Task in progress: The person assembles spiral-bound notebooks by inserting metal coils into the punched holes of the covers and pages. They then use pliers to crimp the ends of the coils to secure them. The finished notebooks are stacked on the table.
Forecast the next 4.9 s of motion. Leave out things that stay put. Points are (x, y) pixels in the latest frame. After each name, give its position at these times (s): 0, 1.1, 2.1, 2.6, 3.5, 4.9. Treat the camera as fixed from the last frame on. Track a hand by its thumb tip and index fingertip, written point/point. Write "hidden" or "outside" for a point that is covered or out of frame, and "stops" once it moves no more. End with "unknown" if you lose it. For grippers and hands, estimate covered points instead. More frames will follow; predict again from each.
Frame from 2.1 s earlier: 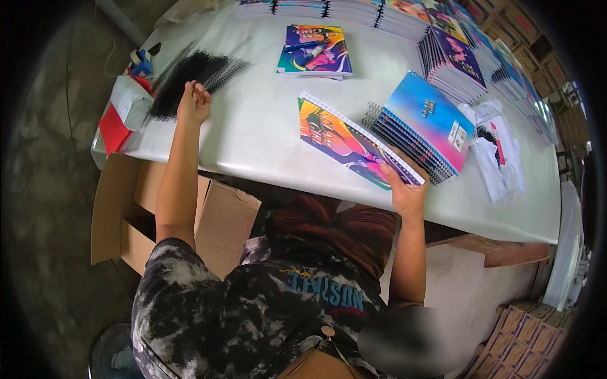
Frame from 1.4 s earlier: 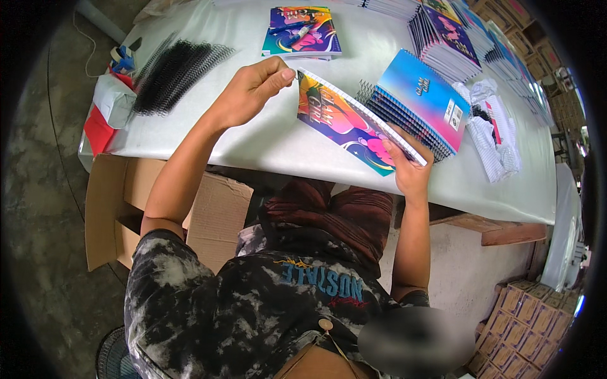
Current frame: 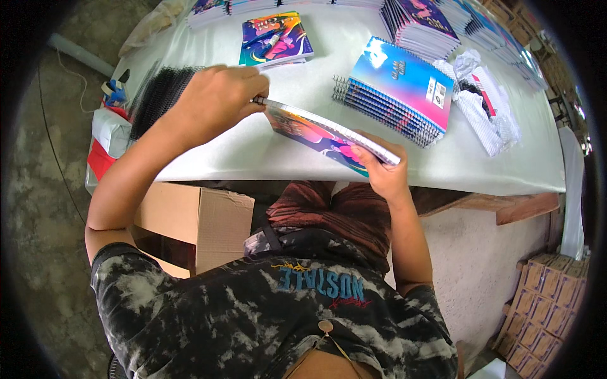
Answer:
colorful Glam Girl notebook with blue-pink back: (327, 137) (320, 154) (323, 146) (336, 128) (328, 140) (322, 143)
black spiral coil: (252, 99) (228, 104) (260, 104) (224, 72) (248, 84) (267, 102)
left hand: (254, 113)/(255, 94) (290, 186)/(265, 126) (279, 131)/(227, 52) (299, 80)/(279, 84) (303, 145)/(272, 79) unknown
right hand: (354, 152)/(351, 132) (340, 171)/(339, 150) (343, 161)/(342, 141) (361, 135)/(360, 119) (354, 148)/(344, 132) (352, 158)/(346, 137)

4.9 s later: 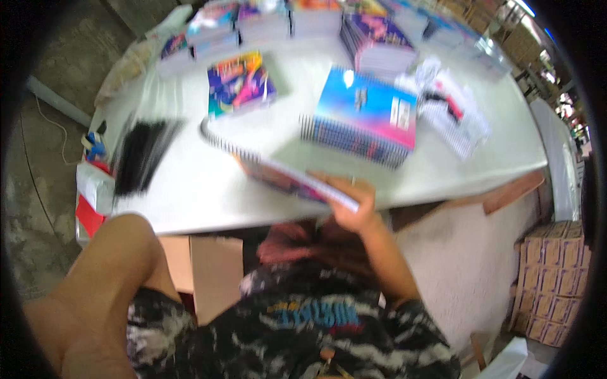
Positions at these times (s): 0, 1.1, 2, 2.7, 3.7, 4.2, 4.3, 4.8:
colorful Glam Girl notebook with blue-pink back: (294, 183) (294, 167) (284, 169) (297, 180) (295, 168) (289, 169) (285, 171) (283, 186)
black spiral coil: (237, 152) (223, 126) (226, 134) (224, 145) (220, 128) (197, 128) (229, 134) (193, 147)
right hand: (325, 191)/(315, 174) (324, 177)/(322, 161) (312, 185)/(307, 165) (314, 193)/(308, 173) (323, 179)/(320, 161) (315, 172)/(309, 155) (314, 175)/(307, 158) (304, 191)/(294, 178)

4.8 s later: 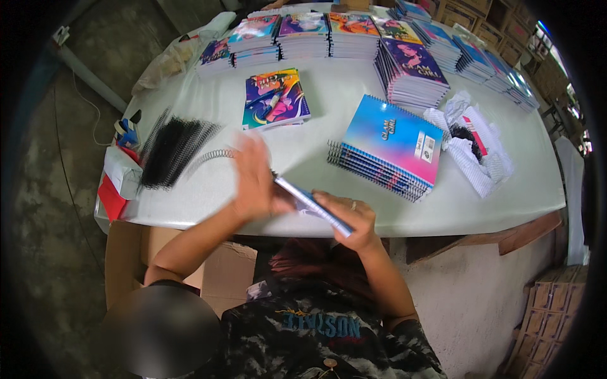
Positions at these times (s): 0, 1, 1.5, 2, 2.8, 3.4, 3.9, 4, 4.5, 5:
colorful Glam Girl notebook with blue-pink back: (308, 204) (304, 197) (301, 206) (287, 192) (283, 180) (272, 182) (262, 168) (302, 185) (338, 244) (345, 244)
black spiral coil: (230, 153) (262, 168) (242, 164) (253, 168) (269, 161) (262, 167) (286, 156) (335, 146) (349, 223) (363, 247)
left hand: (291, 229)/(257, 165) (304, 241)/(291, 185) (307, 240)/(283, 178) (298, 232)/(272, 173) (316, 247)/(309, 190) (315, 250)/(300, 185) (317, 255)/(282, 186) (290, 261)/(279, 200) (338, 222)/(338, 219) (340, 247)/(344, 238)
right hand: (328, 211)/(320, 198) (325, 206)/(318, 191) (318, 208)/(310, 192) (311, 204)/(304, 187) (312, 205)/(304, 184) (306, 212)/(300, 192) (283, 224)/(283, 185) (274, 232)/(269, 192) (346, 233)/(352, 215) (349, 252)/(356, 240)

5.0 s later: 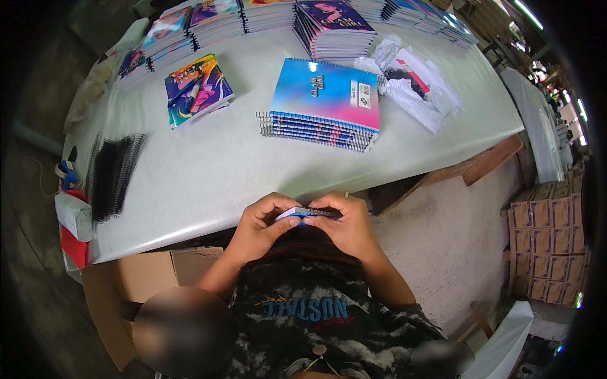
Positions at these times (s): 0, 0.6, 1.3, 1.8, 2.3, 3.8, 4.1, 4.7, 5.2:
colorful Glam Girl notebook with blue-pink back: (300, 215) (295, 224) (299, 223) (296, 226) (286, 228) (327, 93) stops
black spiral coil: (321, 212) (322, 209) (313, 210) (318, 210) (315, 214) (315, 120) stops
colorful Glam Girl notebook with blue-pink back: (197, 89) (197, 89) (197, 89) (197, 89) (197, 89) (196, 85) (196, 86) (197, 84) (185, 68)
left hand: (296, 220)/(297, 209) (289, 211)/(292, 203) (291, 213)/(296, 205) (286, 210)/(291, 202) (283, 210)/(283, 202) (210, 105)/(209, 94) (210, 106)/(209, 92) (207, 109)/(209, 94) (192, 91)/(199, 73)
right hand: (307, 222)/(311, 207) (297, 223)/(297, 198) (300, 215)/(301, 201) (298, 212)/(300, 204) (290, 217)/(296, 202) (374, 131)/(398, 120) (372, 142)/(396, 129) (368, 144)/(388, 130) (327, 157)/(335, 125)

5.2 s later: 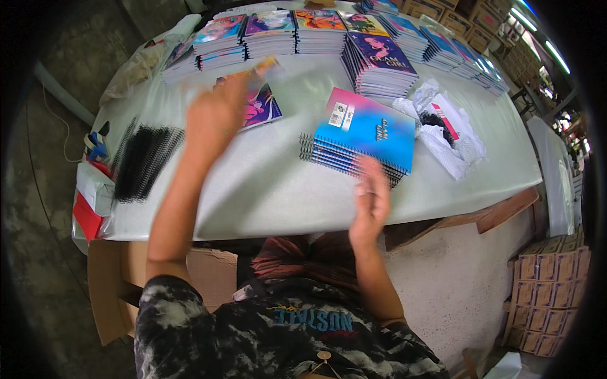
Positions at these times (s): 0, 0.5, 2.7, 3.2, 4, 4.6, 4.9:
colorful Glam Girl notebook with blue-pink back: (245, 80) (283, 183) hidden (309, 172) (306, 182) (305, 189) (305, 182)
black spiral coil: hidden hidden (217, 163) (211, 159) (198, 177) (197, 181) (212, 158)
left hand: (245, 103)/(255, 87) (236, 186)/(236, 161) (242, 141)/(244, 156) (240, 124)/(241, 140) (239, 147)/(250, 150) (239, 173)/(247, 165) (235, 165)/(243, 144)
right hand: (360, 191)/(371, 162) (314, 199)/(309, 183) unknown

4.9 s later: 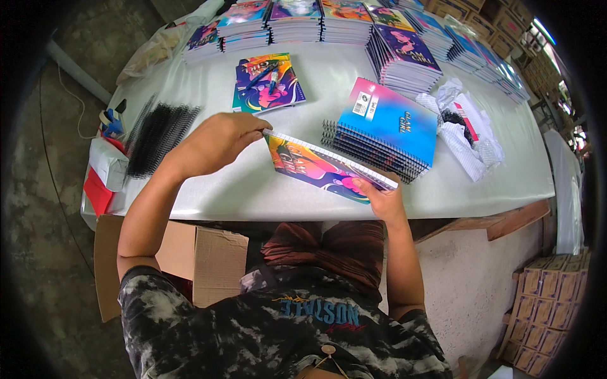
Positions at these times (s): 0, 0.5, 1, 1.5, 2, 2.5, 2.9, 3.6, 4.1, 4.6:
colorful Glam Girl notebook with blue-pink back: (324, 168) (325, 170) (319, 178) (314, 189) (294, 197) (291, 196) (281, 208) (308, 197) (305, 203) (310, 191)
black spiral coil: (232, 135) (267, 128) (265, 141) (221, 129) (230, 158) (217, 139) (228, 180) (235, 144) (266, 180) (259, 150)
left hand: (256, 144)/(265, 124) (266, 136)/(265, 123) (260, 152)/(262, 136) (261, 156)/(266, 137) (244, 181)/(178, 116) (278, 238)/(260, 196) (252, 189)/(195, 143) (296, 222)/(269, 158) (290, 216)/(233, 136) (306, 253)/(308, 201)
right hand: (353, 181)/(352, 168) (350, 185)/(347, 168) (348, 193)/(342, 175) (341, 199)/(338, 182) (323, 214)/(321, 197) (317, 211)/(318, 193) (304, 219)/(303, 198) (317, 208)/(315, 191) (314, 210)/(313, 192) (321, 198)/(323, 180)

